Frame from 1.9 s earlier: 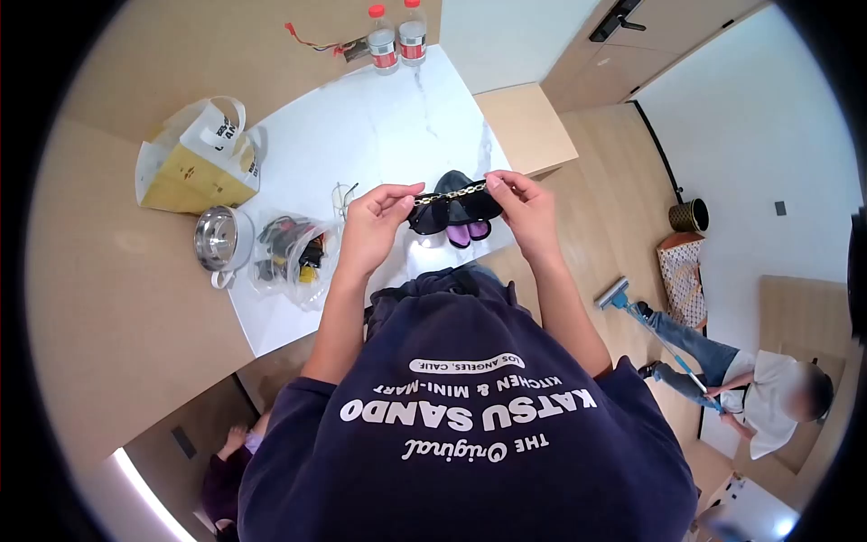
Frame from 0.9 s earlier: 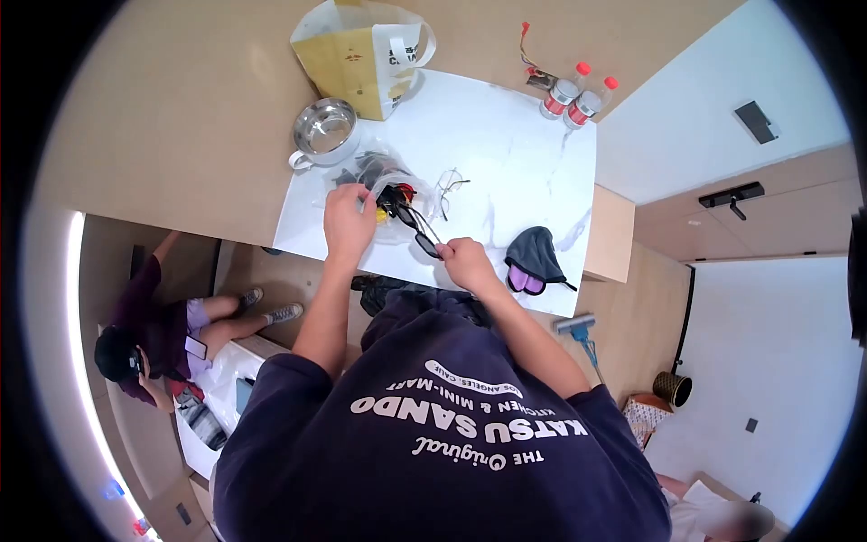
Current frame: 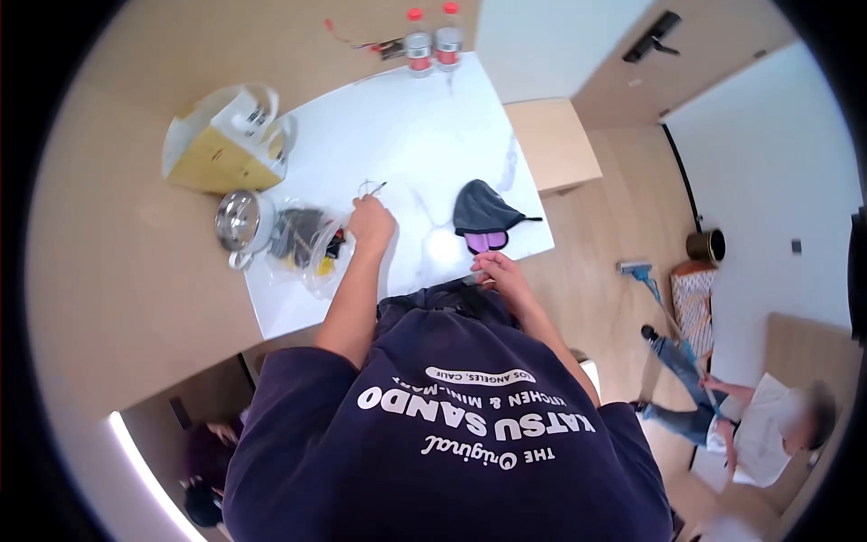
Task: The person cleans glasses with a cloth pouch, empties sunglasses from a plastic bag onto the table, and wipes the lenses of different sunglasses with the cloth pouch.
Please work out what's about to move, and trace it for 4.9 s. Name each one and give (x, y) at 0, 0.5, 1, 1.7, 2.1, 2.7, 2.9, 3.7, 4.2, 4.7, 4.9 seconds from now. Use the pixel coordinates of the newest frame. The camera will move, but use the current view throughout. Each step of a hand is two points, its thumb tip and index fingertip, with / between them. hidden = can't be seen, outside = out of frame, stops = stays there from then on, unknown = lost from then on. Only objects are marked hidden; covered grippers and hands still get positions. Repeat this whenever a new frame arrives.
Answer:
thin wire-frame glasses: (368, 192) (443, 188) (483, 240) (505, 239) (491, 222) (434, 166) (427, 165) (444, 169) (481, 200) (496, 209) (490, 205)
gray and purple cloth pouch: (484, 215) (484, 215) (484, 215) (484, 215) (484, 215) (475, 209) (479, 214) (493, 224) (498, 218) (507, 212) (494, 220)
left hand: (383, 212)/(369, 205) (432, 195)/(431, 191) (470, 234)/(476, 229) (471, 227)/(475, 226) (458, 201)/(466, 202) (387, 167)/(397, 164) (380, 168)/(385, 169) (411, 168)/(418, 166) (448, 183)/(453, 188) (458, 188)/(464, 191) (451, 185)/(459, 187)
right hand: (482, 262)/(477, 260) (501, 257)/(496, 254) (497, 240)/(496, 236) (534, 234)/(536, 236) (529, 235)/(532, 232) (474, 224)/(486, 182) (476, 237)/(473, 211) (519, 210)/(514, 209) (504, 235)/(511, 206) (512, 233)/(524, 199) (517, 243)/(522, 217)

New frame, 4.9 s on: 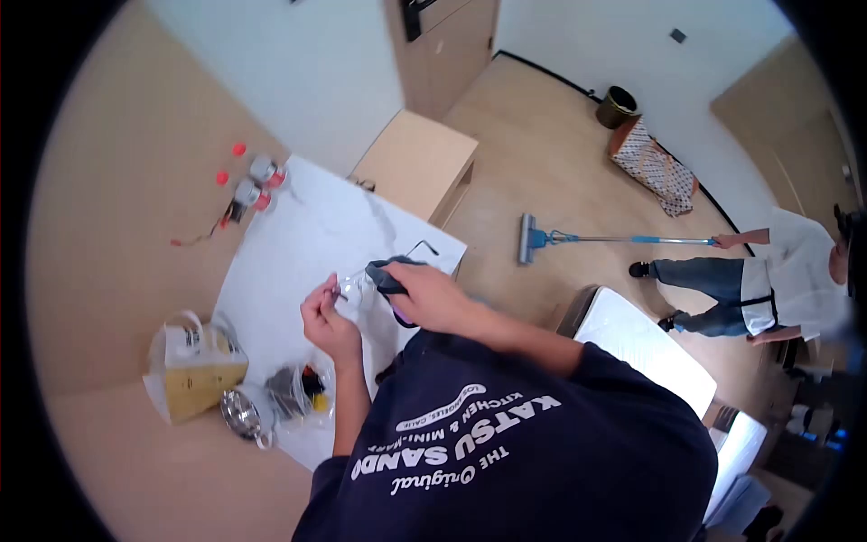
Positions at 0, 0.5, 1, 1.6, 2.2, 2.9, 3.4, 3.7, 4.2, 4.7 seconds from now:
thin wire-frame glasses: (362, 282) (384, 284) (439, 256) (382, 267) (287, 363) (382, 292) (402, 282) (349, 276) (329, 309) (328, 311)
gray and purple cloth pouch: (392, 278) (422, 269) (493, 266) (434, 260) (321, 380) (436, 318) (453, 323) (426, 343) (390, 278) (346, 274)
left hand: (322, 296)/(328, 292) (348, 292)/(353, 288) (410, 243)/(416, 248) (350, 262)/(360, 266) (268, 375)/(274, 370) (343, 290)/(355, 286) (361, 262)/(369, 262) (316, 284)/(323, 278) (297, 320)/(308, 313) (297, 321)/(307, 316)
right hand: (396, 297)/(385, 274) (423, 289)/(418, 273) (465, 280)/(464, 259) (423, 279)/(411, 257) (310, 372)/(308, 366) (435, 313)/(432, 304) (465, 293)/(449, 300) (409, 309)/(407, 323) (392, 240)/(417, 233) (358, 288)/(355, 273)

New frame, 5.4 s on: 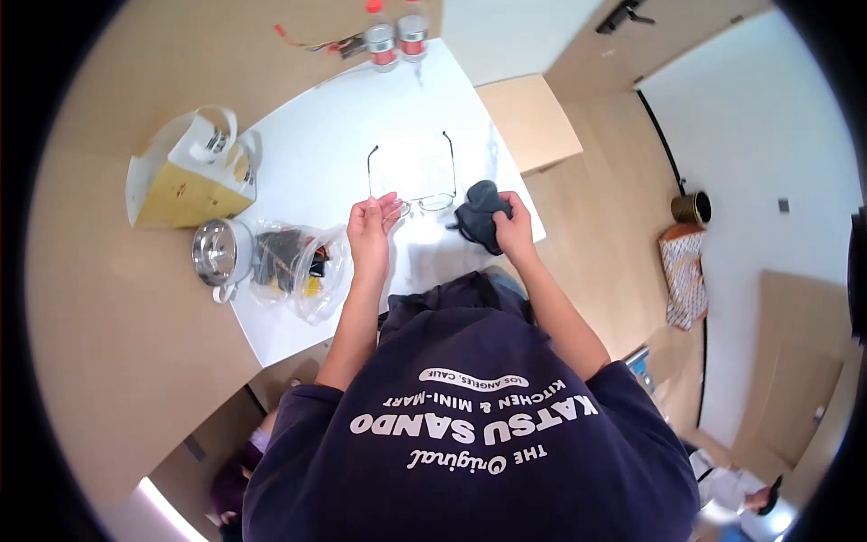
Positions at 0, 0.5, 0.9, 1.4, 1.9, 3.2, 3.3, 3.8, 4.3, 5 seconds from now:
thin wire-frame glasses: (417, 203) (482, 156) (454, 158) (543, 187) (609, 215) (689, 217) (688, 227) (693, 233) (684, 241) (639, 238)
gray and purple cloth pouch: (481, 217) (506, 226) (513, 209) (567, 207) (616, 241) (686, 239) (690, 240) (687, 234) (684, 245) (645, 244)
left hand: (370, 200)/(382, 203) (442, 147)/(445, 151) (417, 152)/(420, 157) (520, 181)/(525, 178) (604, 189)/(605, 187) (685, 215)/(675, 196) (685, 231)/(674, 210) (691, 243)/(680, 215) (685, 227)/(677, 216) (648, 215)/(644, 211)
right hand: (496, 214)/(495, 201) (515, 209)/(500, 208) (476, 217)/(503, 183) (561, 216)/(567, 200) (615, 243)/(617, 225) (677, 249)/(692, 233) (680, 250)/(697, 235) (674, 249)/(692, 234) (666, 265)/(687, 250) (639, 257)/(646, 237)

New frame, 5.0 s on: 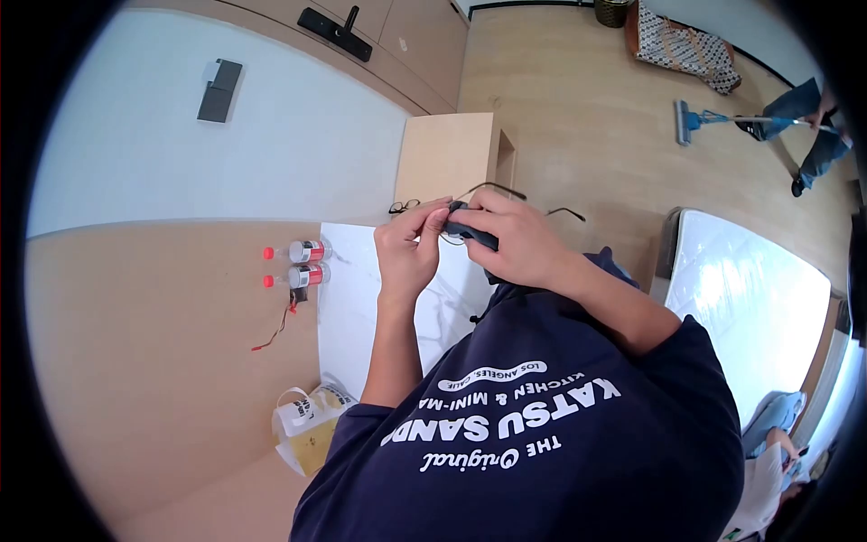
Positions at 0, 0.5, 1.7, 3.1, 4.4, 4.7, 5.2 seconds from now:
thin wire-frame glasses: (470, 221) (462, 225) (436, 198) (466, 195) (461, 192) (461, 193) (449, 203)
gray and purple cloth pouch: (466, 228) (456, 242) (500, 195) (483, 162) (483, 158) (467, 185) (455, 190)
left hand: (439, 207)/(444, 200) (425, 217)/(431, 209) (399, 221)/(418, 223) (435, 222)/(445, 225) (436, 218)/(444, 220) (443, 219)/(455, 218) (432, 217)/(440, 222)
right hand: (475, 244)/(459, 222) (470, 258)/(451, 241) (498, 189)/(485, 170) (489, 181)/(483, 148) (491, 190)/(483, 161) (480, 209)/(470, 185) (466, 215)/(452, 188)

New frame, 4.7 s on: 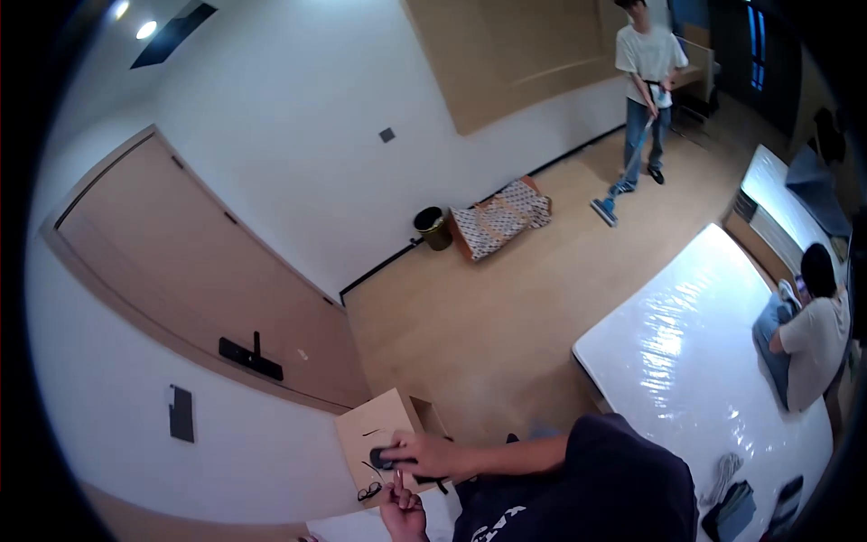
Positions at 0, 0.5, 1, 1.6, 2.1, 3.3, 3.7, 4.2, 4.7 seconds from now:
thin wire-frame glasses: (387, 463) (382, 473) (372, 463) (376, 466) (372, 464) (368, 472) (374, 465) (376, 480) (378, 479)
gray and purple cloth pouch: (383, 458) (378, 464) (374, 469) (371, 468) (373, 482) (369, 465) (376, 455) (408, 433) (392, 459)
left hand: (386, 484)/(393, 480) (377, 486)/(383, 486) (375, 489)/(381, 487) (381, 487)/(385, 485) (375, 488)/(382, 487) (368, 491)/(375, 488) (375, 491)/(380, 489) (350, 496)/(366, 494) (356, 502)/(361, 497)
right hand: (399, 467)/(385, 457) (392, 475)/(374, 464) (389, 475)/(373, 467) (385, 477)/(367, 468) (386, 488)/(367, 480) (380, 472)/(362, 461) (391, 464)/(374, 453) (399, 426)/(394, 413) (398, 465)/(388, 455)

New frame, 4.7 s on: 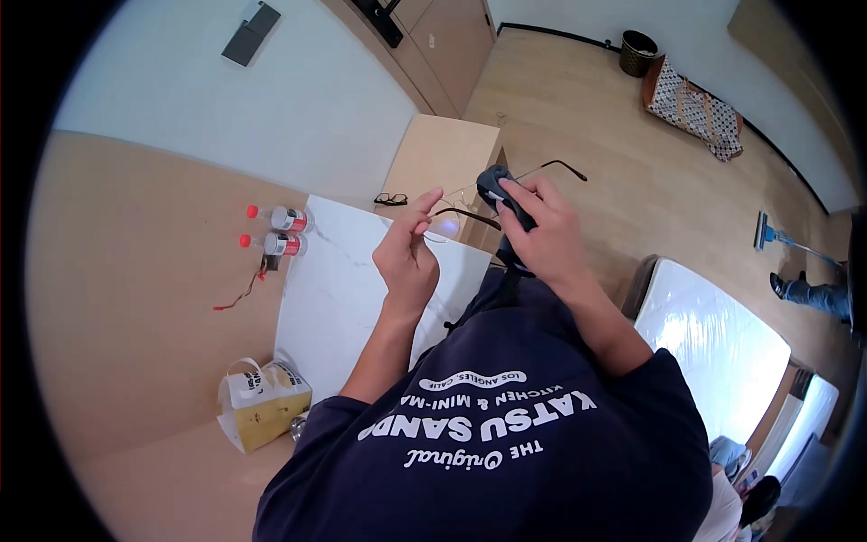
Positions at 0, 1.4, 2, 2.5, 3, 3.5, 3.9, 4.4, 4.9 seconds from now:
thin wire-frame glasses: (467, 206) (478, 222) (413, 222) (411, 234) (441, 229) (448, 222) (439, 224) (438, 225) (429, 232)
gray and purple cloth pouch: (501, 195) (472, 257) (486, 274) (437, 274) stops
left hand: (413, 215)/(426, 213) (441, 220)/(445, 222) (369, 221)/(377, 222) (352, 238)/(366, 239) (379, 235)/(390, 235) (398, 229)/(408, 224) (401, 231)/(402, 224) (403, 233)/(403, 227) (399, 248)/(400, 241)
right hand: (504, 209)/(505, 187) (468, 230)/(456, 228) (469, 268)/(465, 261) (483, 192)/(463, 203) (489, 206)/(487, 228) (488, 198)/(491, 217) (479, 202)/(481, 218) (486, 201)/(481, 216) (466, 200)/(471, 218)

